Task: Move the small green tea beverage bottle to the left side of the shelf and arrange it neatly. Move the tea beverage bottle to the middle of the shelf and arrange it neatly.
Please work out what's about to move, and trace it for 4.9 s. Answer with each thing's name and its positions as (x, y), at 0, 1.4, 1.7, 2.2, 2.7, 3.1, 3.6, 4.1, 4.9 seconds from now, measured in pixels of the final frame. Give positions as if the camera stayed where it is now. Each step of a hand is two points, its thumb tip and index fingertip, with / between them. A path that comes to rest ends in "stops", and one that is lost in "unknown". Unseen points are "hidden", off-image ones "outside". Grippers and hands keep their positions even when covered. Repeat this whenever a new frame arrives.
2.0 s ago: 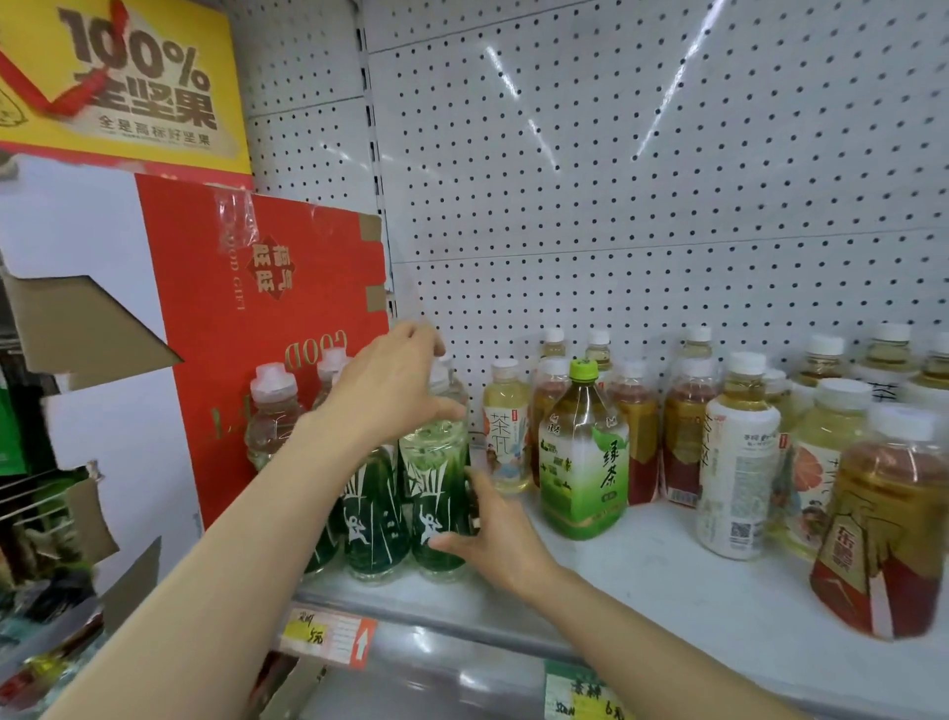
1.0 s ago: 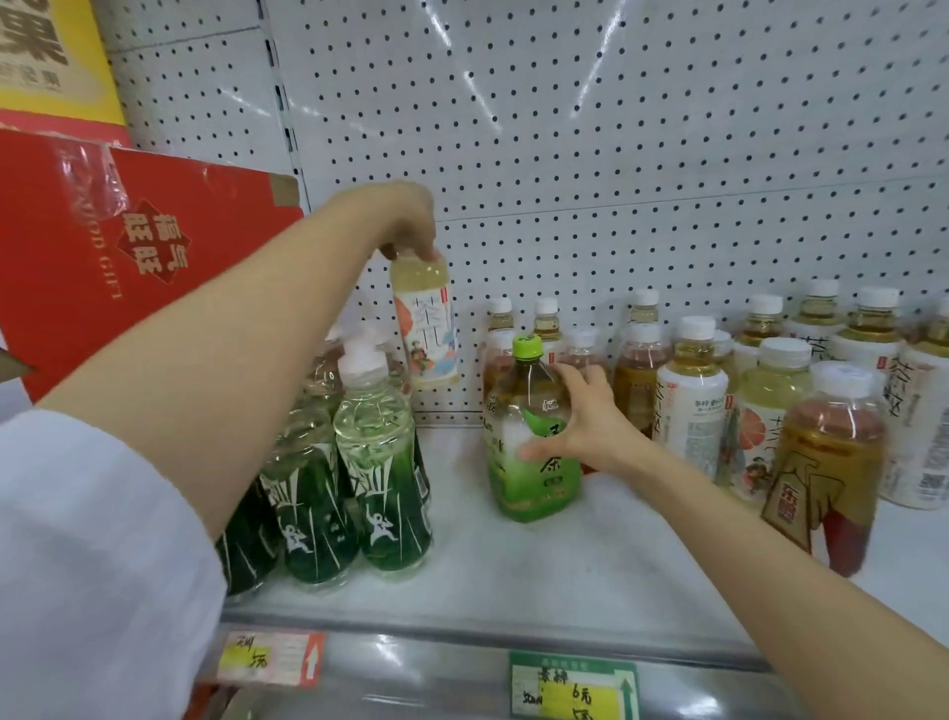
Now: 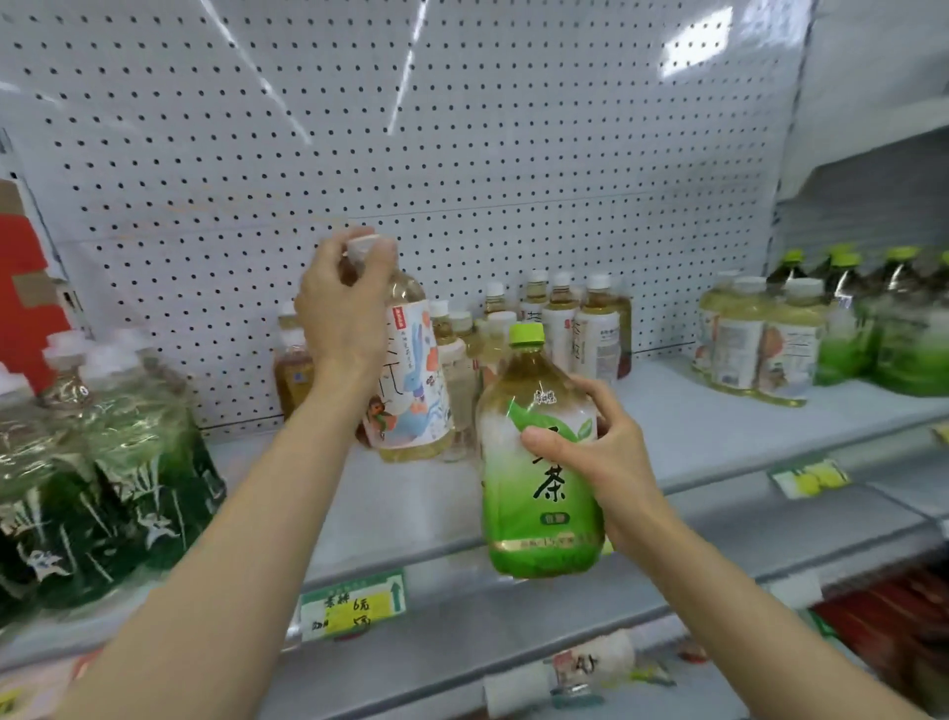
pale yellow fruit tea bottle: (400, 353) (811, 361) (826, 356) (820, 358) stops
large green tea bottle with green cap: (540, 457) (924, 334) (889, 344) (868, 341) stops
white-label tea bottle: (598, 334) (598, 334) (598, 334) (598, 334) (598, 334) (598, 345) (636, 322) (494, 397) (429, 402)
left hand: (385, 241)/(383, 240) (825, 299)/(809, 288) (860, 311)/(811, 281) (869, 376)/(795, 310) (628, 342)/(562, 334) (625, 335)/(571, 320) (668, 285)/(593, 274) (502, 342)/(474, 349) (432, 366)/(422, 352)
right hand: (516, 447)/(550, 379) (916, 332)/(944, 281) (898, 343)/(907, 289) (897, 352)/(915, 297) (860, 359)/(861, 328) (813, 377)/(808, 351) (779, 390)/(776, 365) (628, 418)/(619, 386) (608, 342)/(628, 299)

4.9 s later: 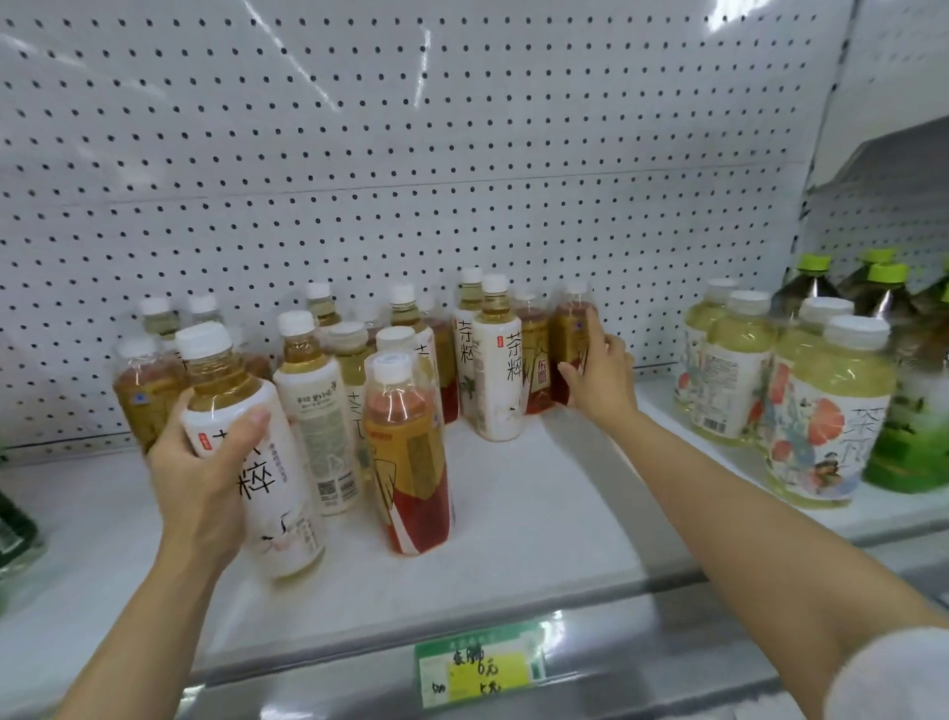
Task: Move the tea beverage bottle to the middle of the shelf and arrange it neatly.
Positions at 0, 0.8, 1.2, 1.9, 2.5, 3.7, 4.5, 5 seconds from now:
white-label tea bottle: (252, 457) (284, 466) (285, 465) (286, 461) (81, 499) (86, 476) stops
gold and red energy drink bottle: (572, 344) (575, 388) (559, 407) (555, 419) stops
white-label tea bottle: (498, 359) (498, 359) (498, 359) (502, 360) (475, 156) (164, 467) (176, 463) (176, 463)
gold and red energy drink bottle: (148, 393) (148, 393) (148, 393) (148, 393) (148, 393) hidden (67, 245) (83, 227)
gold and red energy drink bottle: (245, 405) (245, 405) (245, 405) (245, 405) (245, 405) hidden (209, 351) (38, 139)
left hand: (265, 406)/(247, 388) (300, 424)/(269, 389) (304, 423)/(252, 394) (316, 422)/(263, 401) (118, 414)/(33, 408) (151, 367)/(175, 336) (35, 131)/(39, 104) unknown
right hand: (561, 364)/(591, 309) (544, 401)/(592, 368) (524, 416)/(578, 381) (486, 308)/(491, 303) outside/(483, 30) (104, 360)/(142, 381) (214, 340)/(238, 322) outside

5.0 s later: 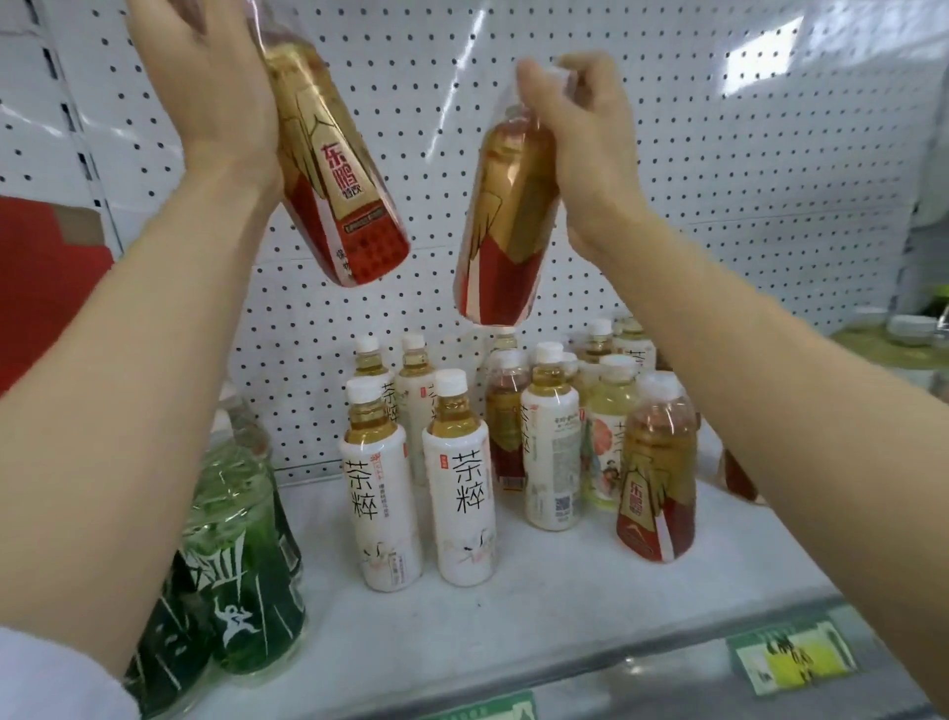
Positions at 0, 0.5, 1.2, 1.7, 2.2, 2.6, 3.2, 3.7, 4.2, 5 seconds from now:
gold and red energy drink bottle: (445, 275) (566, 248) (769, 471) (786, 480) stops
gold and red energy drink bottle: (509, 208) (824, 302) (883, 464) (849, 465) (852, 453) stops
gold and red energy drink bottle: (658, 468) (658, 468) (658, 468) (658, 468) (701, 451) (716, 401) stops
pale yellow fruit tea bottle: (632, 402) (632, 402) (632, 402) (632, 402) (632, 402) (632, 402) (579, 419) (550, 286) (665, 168) (897, 363)
pale yellow fruit tea bottle: (609, 430) (609, 430) (609, 430) (609, 430) (609, 430) (609, 430) (625, 432) (649, 321) (862, 219) outside
right hand: (519, 75)/(540, 92) (836, 126)/(842, 175) (892, 362)/(861, 362) (848, 379)/(818, 360) (808, 426)/(788, 375) (820, 401)/(789, 370) (605, 390)/(604, 368) (639, 239)/(657, 218) (879, 53)/(869, 80) outside

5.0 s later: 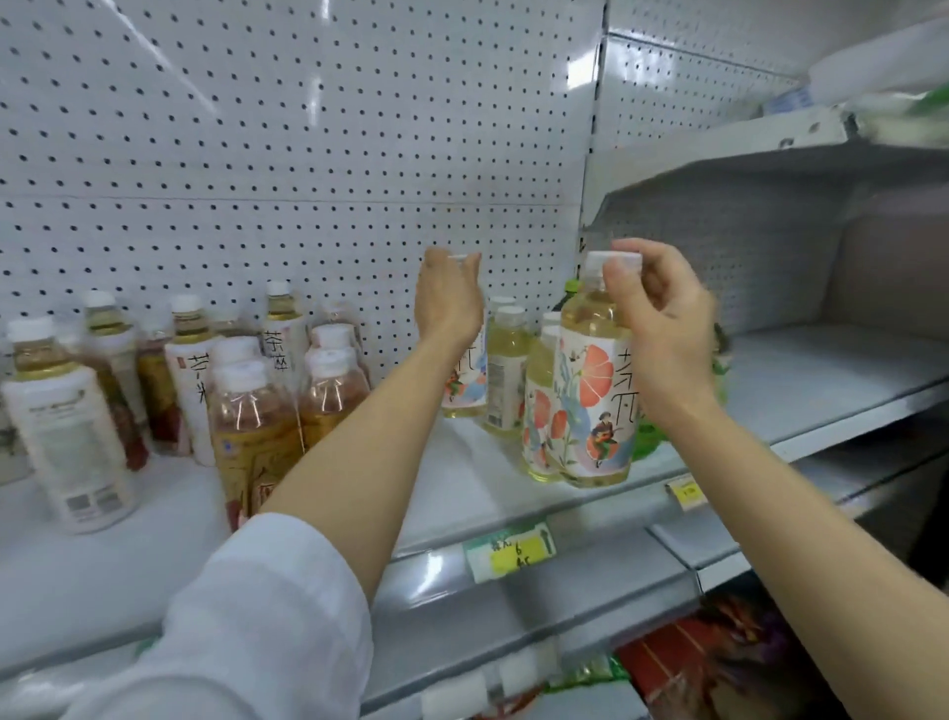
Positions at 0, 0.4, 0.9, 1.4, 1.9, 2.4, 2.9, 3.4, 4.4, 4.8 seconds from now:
pale yellow fruit tea bottle: (543, 408) (543, 408) (512, 401) (487, 395) (510, 395) (507, 384) stops
pale yellow fruit tea bottle: (464, 349) (451, 364) (458, 336) stops
pale yellow fruit tea bottle: (599, 371) (583, 404) (547, 392) stops
white-label tea bottle: (67, 430) (67, 430) (67, 430) (67, 430) (67, 430) (68, 434) (70, 438) (33, 460) (23, 461) outside
left hand: (467, 252)/(447, 263) (456, 304)/(440, 300) (456, 313)/(433, 307) (504, 414)/(478, 373) (519, 419)/(496, 365) (101, 349)/(40, 302) (119, 444)/(53, 405) outside outside outside
right hand: (609, 262)/(608, 251) (586, 316)/(583, 299) (545, 313)/(546, 295) (534, 310)/(539, 285) (520, 364)/(523, 334) (400, 377)/(407, 347) (82, 510)/(91, 449) outside/(50, 462) outside/(40, 454) outside/(20, 453)

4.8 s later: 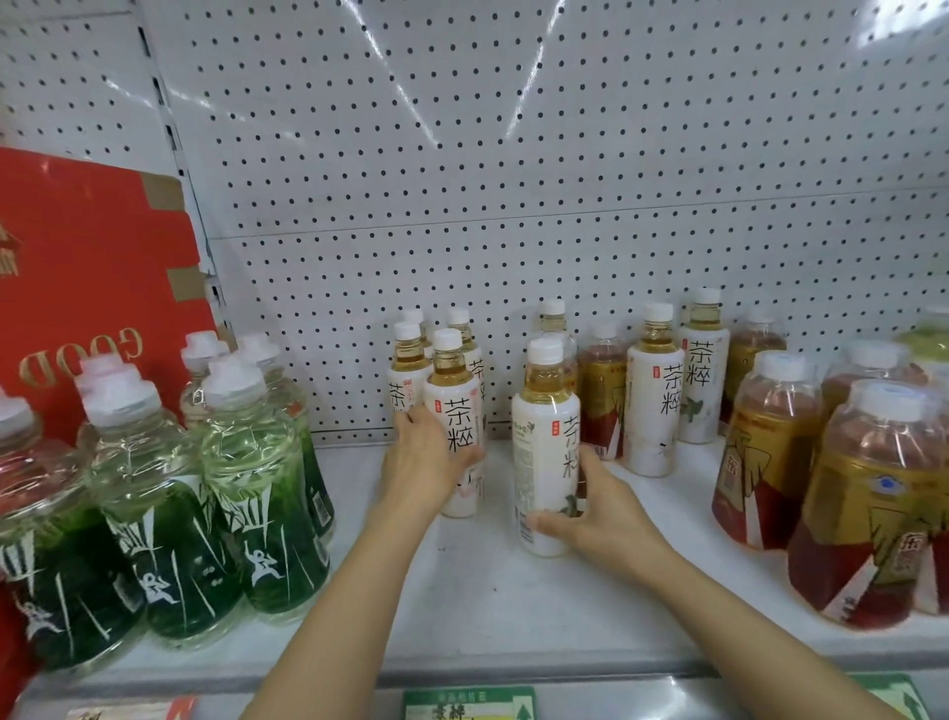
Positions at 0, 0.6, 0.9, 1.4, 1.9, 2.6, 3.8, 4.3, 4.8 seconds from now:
white-label tea bottle: (455, 423) (430, 399) stops
white-label tea bottle: (546, 448) (518, 432) (507, 439) stops
gold and red energy drink bottle: (545, 398) (545, 398) (552, 416) (576, 331) (464, 319) (565, 394) outside (798, 349) (804, 350)
white-label tea bottle: (654, 392) (654, 392) (654, 381) (642, 400) (561, 476) (489, 481) stops
gold and red energy drink bottle: (602, 392) (602, 392) (602, 392) (602, 392) (602, 392) hidden (655, 403) (706, 397) (706, 397)
white-label tea bottle: (703, 367) (703, 367) (703, 367) (703, 367) (703, 367) (703, 367) (703, 367) (703, 367) (701, 346)
left hand: (483, 445)/(424, 414) (568, 314)/(560, 279) (570, 365)/(562, 350) (586, 210)/(567, 225) (466, 118)/(460, 160) (632, 165)/(599, 219) (679, 340)/(643, 337) (692, 289)/(671, 297) (717, 305)/(696, 311)
right hand: (526, 518)/(546, 445) (559, 483)/(576, 418) (622, 430)/(672, 375) (612, 408)/(662, 390) (521, 500)/(567, 437) (620, 416)/(614, 373) (923, 343)/outside (810, 404)/(818, 363) (827, 402)/(808, 355)

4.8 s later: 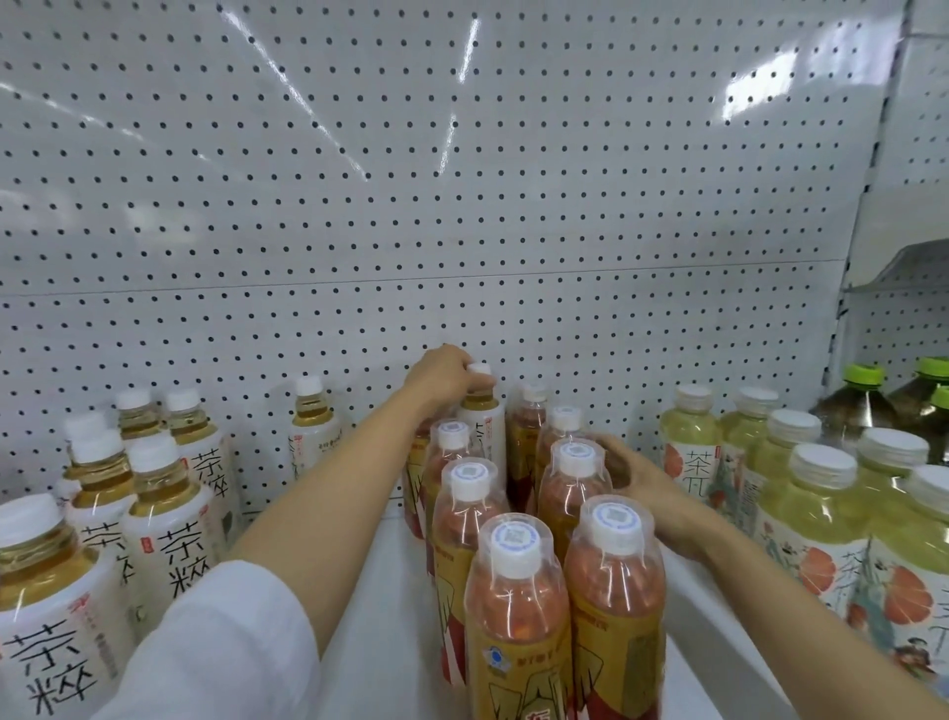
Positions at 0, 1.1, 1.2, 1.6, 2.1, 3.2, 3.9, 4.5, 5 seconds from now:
white-label tea bottle: (171, 527) (171, 527) (171, 527) (171, 527) (171, 527) (171, 527) (171, 527) (171, 527) (223, 559)
white-label tea bottle: (188, 565) (188, 565) (188, 565) (188, 565) (188, 565) (188, 565) (183, 559) (263, 598) (339, 585)
white-label tea bottle: (52, 638) (52, 638) (52, 638) (52, 638) (52, 638) (160, 620) (292, 555) (248, 566) (248, 566)
white-label tea bottle: (480, 423) (207, 464) (135, 506) (62, 574) (147, 573) outside stops
left hand: (493, 379)/(479, 384) (161, 203)/(217, 254) (83, 213)/(152, 264) (114, 277)/(159, 315) (40, 413)/(0, 343) (231, 710)/(224, 603) (194, 502)/(105, 447) (143, 458)/(128, 428) (250, 551)/(203, 484)
right hand: (568, 498)/(568, 439) (552, 394)/(543, 409) (544, 401)/(535, 412) (258, 492)/(283, 431) (241, 531)/(309, 452) (80, 665)/(198, 525) (257, 566)/(318, 486) (195, 604)/(271, 503) (279, 587)/(345, 495)

